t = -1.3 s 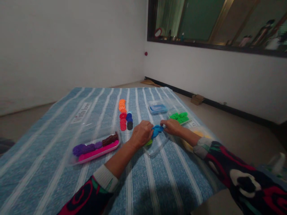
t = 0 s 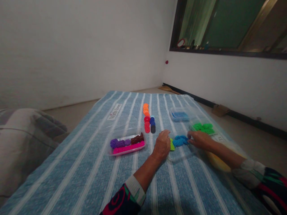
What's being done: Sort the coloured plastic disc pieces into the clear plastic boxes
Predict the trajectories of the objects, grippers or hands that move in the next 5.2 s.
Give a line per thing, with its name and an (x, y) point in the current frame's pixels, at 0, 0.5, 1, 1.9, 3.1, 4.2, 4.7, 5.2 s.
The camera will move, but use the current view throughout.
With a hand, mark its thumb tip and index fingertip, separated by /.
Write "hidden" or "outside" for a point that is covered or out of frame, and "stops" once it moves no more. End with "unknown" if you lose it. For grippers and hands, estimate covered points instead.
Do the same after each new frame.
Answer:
left hand: (168, 137)/(171, 132) (158, 136)/(156, 131) (160, 137)/(152, 131) (160, 137)/(152, 131) (161, 136)/(154, 129) (159, 135)/(156, 129) (159, 136)/(156, 130) (160, 135)/(159, 130)
right hand: (189, 141)/(189, 139) (172, 128)/(172, 126) (153, 116)/(152, 116) (152, 117)/(153, 117) (154, 121)/(153, 121) (150, 125)/(153, 123) (151, 126)/(153, 123) (153, 126)/(156, 124)

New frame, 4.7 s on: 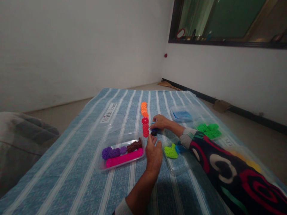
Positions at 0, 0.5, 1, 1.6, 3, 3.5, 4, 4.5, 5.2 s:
stack of dark blue, black and white discs: (154, 130) (156, 131) (156, 131) (155, 128) (156, 131) (158, 130) (159, 128) (161, 126) hidden
left hand: (159, 141)/(157, 134) (161, 140)/(160, 135) (161, 140)/(160, 133) (161, 141)/(156, 132) (157, 123)/(158, 124) (158, 123)/(157, 121) (160, 124)/(159, 123) (160, 122)/(158, 122) (160, 123)/(160, 125)
right hand: (150, 128)/(153, 125) (153, 128)/(155, 126) (152, 129)/(154, 123) (154, 137)/(155, 128) (157, 136)/(155, 131) (157, 136)/(153, 128) (159, 136)/(154, 127) (159, 136)/(155, 121) (160, 134)/(155, 116)

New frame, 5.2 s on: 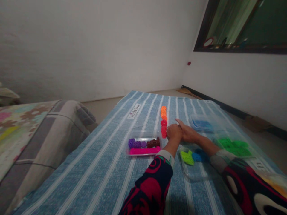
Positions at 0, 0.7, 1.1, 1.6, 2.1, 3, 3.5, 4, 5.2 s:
stack of dark blue, black and white discs: hidden hidden (179, 129) (180, 133) (179, 133) hidden hidden hidden (200, 160)
left hand: (178, 126)/(178, 128) (178, 125)/(178, 127) (176, 126)/(176, 127) (175, 126)/(175, 127) (174, 126)/(175, 126) (172, 125)/(172, 125) (174, 124)/(172, 124) unknown
right hand: (177, 136)/(174, 119) (177, 137)/(175, 119) (177, 135)/(176, 122) (182, 139)/(178, 130) (180, 140)/(176, 137) (175, 135)/(177, 131) (174, 133)/(176, 130) (174, 131)/(175, 130) (205, 168)/(196, 161)

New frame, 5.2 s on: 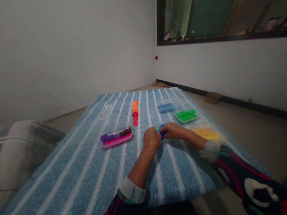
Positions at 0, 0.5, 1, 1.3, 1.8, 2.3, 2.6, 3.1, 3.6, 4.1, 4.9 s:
stack of dark blue, black and white discs: (162, 134) (162, 136) (160, 138) (161, 138) (156, 138) stops
left hand: (156, 134)/(157, 134) (159, 139)/(160, 138) (155, 140)/(157, 139) (157, 140)/(159, 140) (150, 131)/(152, 130) (145, 127)/(147, 127) (147, 130)/(148, 128) (148, 131)/(148, 126) stops
right hand: (165, 138)/(160, 136) (166, 140)/(161, 141) (166, 140)/(161, 140) (167, 139)/(161, 139) (168, 137)/(164, 137) (158, 135)/(157, 130) (157, 132)/(156, 127) (173, 132)/(171, 126) (172, 132)/(172, 129) (171, 130)/(172, 128) (165, 133)/(168, 128)

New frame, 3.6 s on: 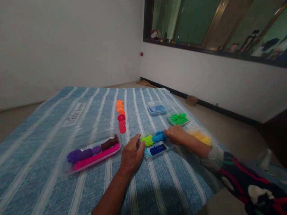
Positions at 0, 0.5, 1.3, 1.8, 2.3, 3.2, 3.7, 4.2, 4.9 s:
clear plastic box with lime and light blue discs: (156, 145) (155, 144) (156, 144) (155, 146) (155, 145) (150, 139) (151, 141) (150, 141) (148, 140)
left hand: (144, 142)/(141, 135) (144, 142)/(142, 135) (143, 142)/(142, 135) (142, 142)/(142, 135) (142, 143)/(142, 135) (136, 139)/(135, 132) (137, 141)/(137, 134) (137, 141)/(137, 134) (136, 139)/(133, 133)
right hand: (168, 139)/(167, 135) (167, 136)/(167, 134) (160, 141)/(163, 135) (162, 150)/(161, 147) (160, 150)/(159, 148) (163, 133)/(162, 134) (146, 147)/(145, 149) (147, 146)/(145, 145) (151, 149)/(150, 147)

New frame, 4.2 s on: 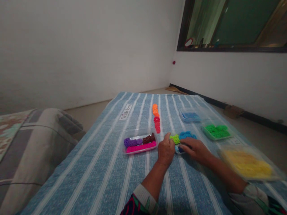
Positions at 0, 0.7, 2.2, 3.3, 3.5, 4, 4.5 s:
left hand: (171, 139)/(170, 133) (171, 138)/(167, 132) (174, 150)/(169, 139) (173, 151)/(168, 140) (173, 151)/(169, 140) (172, 149)/(167, 138) (172, 148)/(168, 138)
right hand: (181, 146)/(178, 145) (185, 150)/(183, 149) (182, 149)/(180, 146) (201, 142)/(198, 138) (199, 142)/(196, 138) (200, 141)/(197, 138) (202, 139)/(198, 137)

